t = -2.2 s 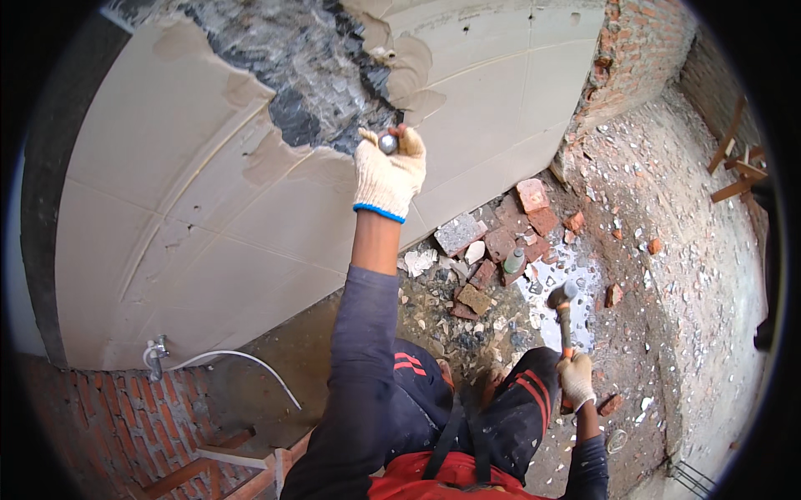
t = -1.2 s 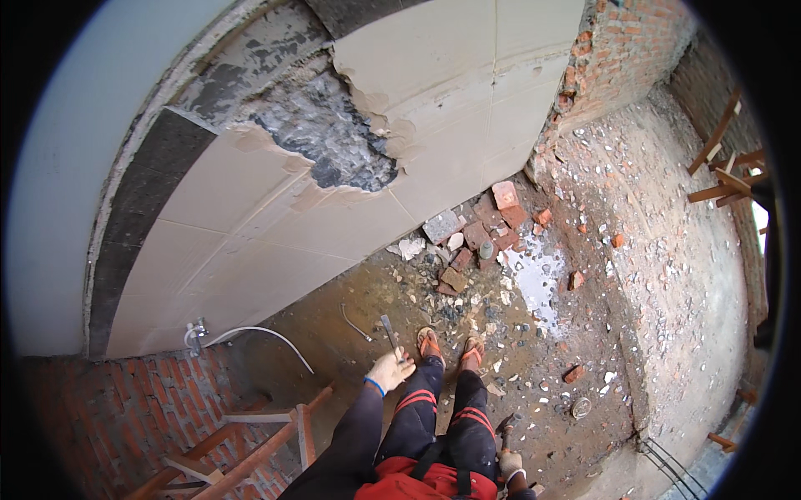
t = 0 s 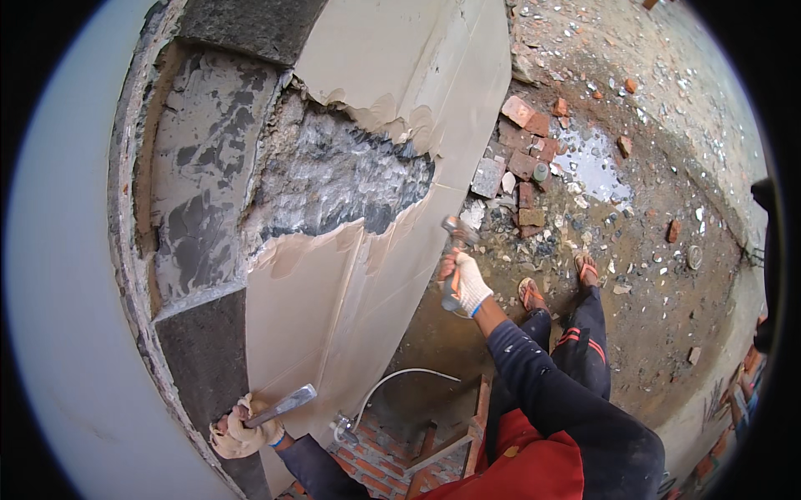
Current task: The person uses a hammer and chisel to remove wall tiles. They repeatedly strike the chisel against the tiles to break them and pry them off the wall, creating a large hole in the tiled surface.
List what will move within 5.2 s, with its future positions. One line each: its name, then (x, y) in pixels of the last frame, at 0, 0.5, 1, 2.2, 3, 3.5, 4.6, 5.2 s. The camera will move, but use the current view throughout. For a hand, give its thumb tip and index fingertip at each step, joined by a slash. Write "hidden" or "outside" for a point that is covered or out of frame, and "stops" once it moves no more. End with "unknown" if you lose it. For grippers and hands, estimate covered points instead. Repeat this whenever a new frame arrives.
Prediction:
metal chisel: (278, 409) (282, 405) (281, 402) (285, 401) (283, 394) (472, 345) (452, 193) (431, 165)
orange-handled sledge hammer: (453, 260) (439, 263) (442, 258) (458, 249) (527, 278) (666, 340) (631, 255) (565, 181)
left hand: (231, 402)/(232, 409) (232, 402)/(230, 409) (234, 398)/(240, 405) (235, 399)/(240, 405) (235, 388)/(241, 401) (486, 338)/(495, 348) (435, 194)/(451, 185) (419, 176)/(418, 171)
right hand: (456, 250)/(454, 257) (436, 263)/(438, 265) (437, 261)/(443, 263) (448, 247)/(452, 249) (519, 285)/(520, 289) (661, 344)/(661, 345) (639, 273)/(637, 273) (570, 199)/(571, 195)

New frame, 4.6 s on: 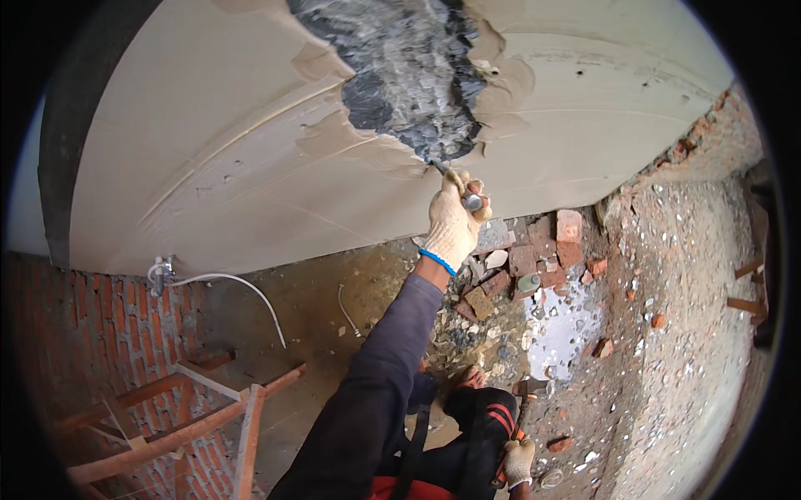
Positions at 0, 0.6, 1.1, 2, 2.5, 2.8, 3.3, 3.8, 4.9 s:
metal chisel: (457, 186) (473, 140) (487, 85) (484, 88) (457, 155) (465, 259) (447, 309) (450, 286) (473, 203)
orange-handled sledge hammer: (521, 425) (545, 307) (593, 222) (568, 215) (514, 209) (524, 273) (494, 333) (489, 328) (499, 348)
left hand: (444, 169)/(465, 179) (452, 135)/(456, 130) (452, 90)/(456, 83) (458, 87)/(479, 72) (442, 119)/(454, 112) (478, 271)/(480, 281) (447, 303)/(449, 310) (450, 288)/(455, 293) (478, 192)/(485, 205)
right hand: (510, 445)/(509, 442) (531, 325)/(536, 323) (572, 257)/(572, 231) (561, 241)/(561, 228) (517, 234)/(519, 232) (514, 294)/(518, 288) (491, 342)/(488, 337) (483, 326)/(481, 328) (491, 368)/(492, 363)

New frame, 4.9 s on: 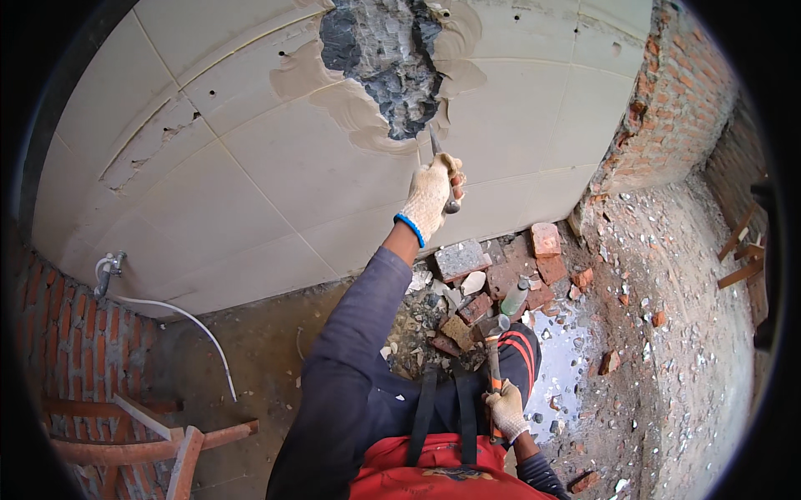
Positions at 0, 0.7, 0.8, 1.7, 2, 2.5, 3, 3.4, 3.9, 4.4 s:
metal chisel: (443, 169) (456, 95) (462, 88) (474, 71) (474, 72) (476, 74) (477, 69) (475, 72) (470, 79) (475, 68)
orange-handled sledge hammer: (494, 372) (605, 288) (646, 243) (551, 67) (593, 88) (521, 139) (632, 110) (568, 107) (506, 133) (680, 88)
left hand: (447, 156)/(456, 169) (432, 87)/(427, 94) (427, 80)/(429, 86) (431, 77)/(444, 71) (434, 69)/(445, 70) (443, 73)/(451, 51) (441, 74)/(458, 68) (439, 76)/(450, 69) (427, 66)/(449, 54) (437, 72)/(456, 68)
right hand: (489, 398)/(489, 392) (563, 313)/(577, 301) (589, 259)/(603, 239) (540, 132)/(538, 138) (595, 157)/(582, 146) (519, 176)/(520, 175) (614, 57)/(602, 38) (582, 168)/(573, 153) (518, 179)/(514, 177) (622, 40)/(612, 37)

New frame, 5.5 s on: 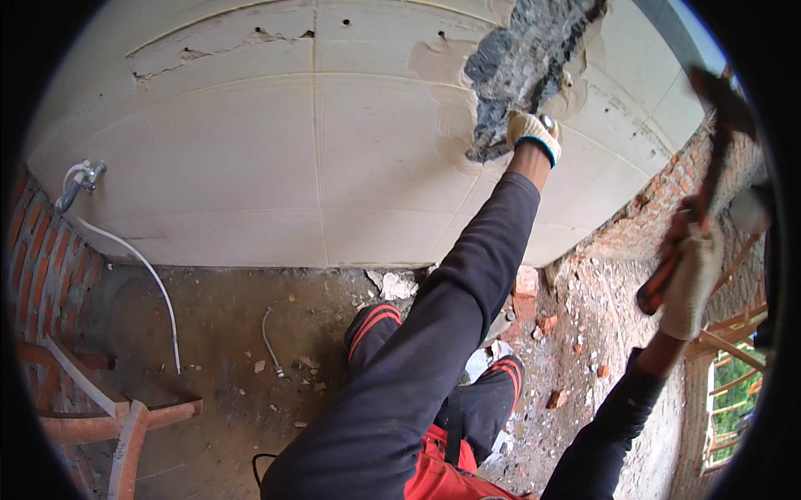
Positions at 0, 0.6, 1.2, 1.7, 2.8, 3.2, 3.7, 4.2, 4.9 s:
metal chisel: (546, 122) (535, 127) (523, 149) (404, 285) (442, 307) (470, 306) (506, 306) (492, 265) (530, 164)
orange-handled sledge hammer: (703, 194) (616, 214) (568, 236) (531, 391) (502, 412) (498, 417) (500, 420) (505, 427) (550, 411)
left hand: (514, 113)/(518, 111) (506, 113)/(513, 112) (510, 128)/(525, 133) (409, 274)/(411, 288) (455, 345)/(454, 355) (569, 481)/(580, 460) (544, 348)/(546, 353) (498, 257)/(503, 269) (527, 149)/(538, 156)
right hand: (683, 222)/(680, 211) (607, 239)/(607, 236) (560, 262)/(562, 264) (520, 408)/(523, 409) (492, 432)/(491, 432) (489, 434)/(489, 431) (491, 437)/(490, 432) (491, 444)/(491, 442) (528, 431)/(534, 429)

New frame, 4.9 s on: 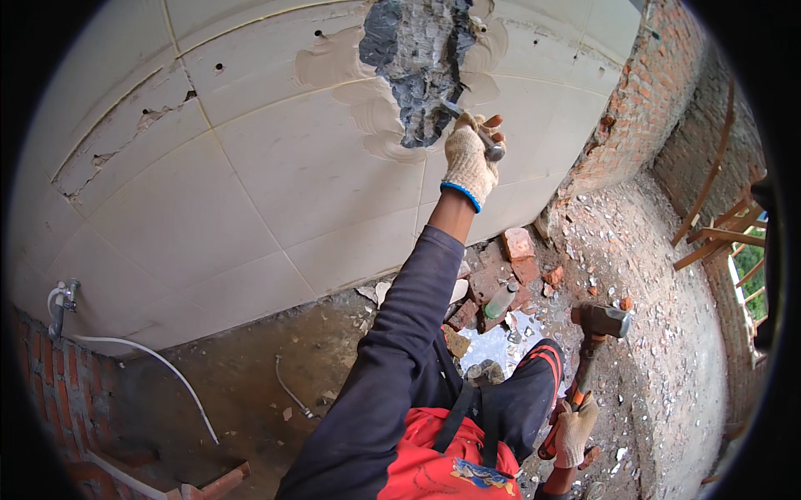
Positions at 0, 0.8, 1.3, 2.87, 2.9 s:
metal chisel: (473, 129) (486, 102) (488, 109) (480, 105) (494, 103)
orange-handled sledge hammer: (579, 375) (587, 183) (703, 250) (564, 173) (574, 174)
left hand: (464, 114)/(480, 117) (464, 85)/(470, 90) (471, 86)/(476, 97) (479, 87)/(488, 91) (479, 87)/(489, 90)
right hand: (563, 402)/(569, 398) (567, 217)/(566, 207) (615, 212)/(626, 209) (562, 216)/(555, 206) (572, 220)/(565, 206)

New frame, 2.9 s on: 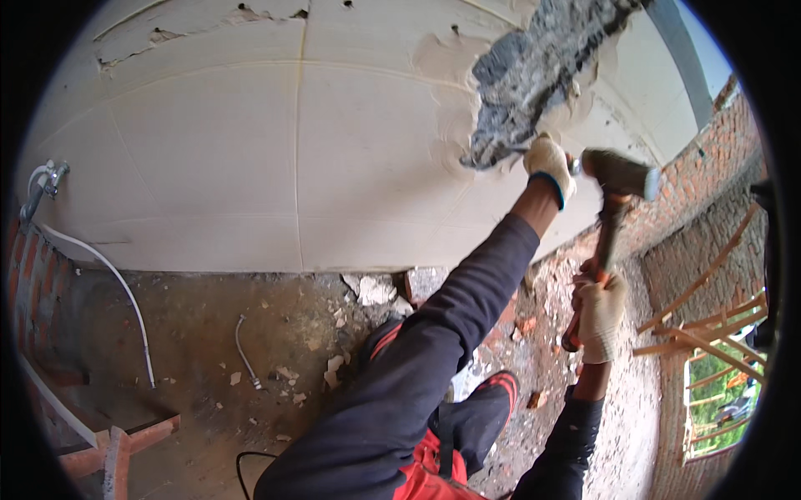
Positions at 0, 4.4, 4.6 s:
metal chisel: (551, 157) (556, 141) (558, 144)
orange-handled sledge hammer: (602, 247) (700, 301) (703, 303)
left hand: (544, 138)/(552, 145) (562, 158)/(549, 147) (563, 157)/(554, 149)
right hand: (586, 284)/(585, 270) (694, 312)/(703, 275) unknown

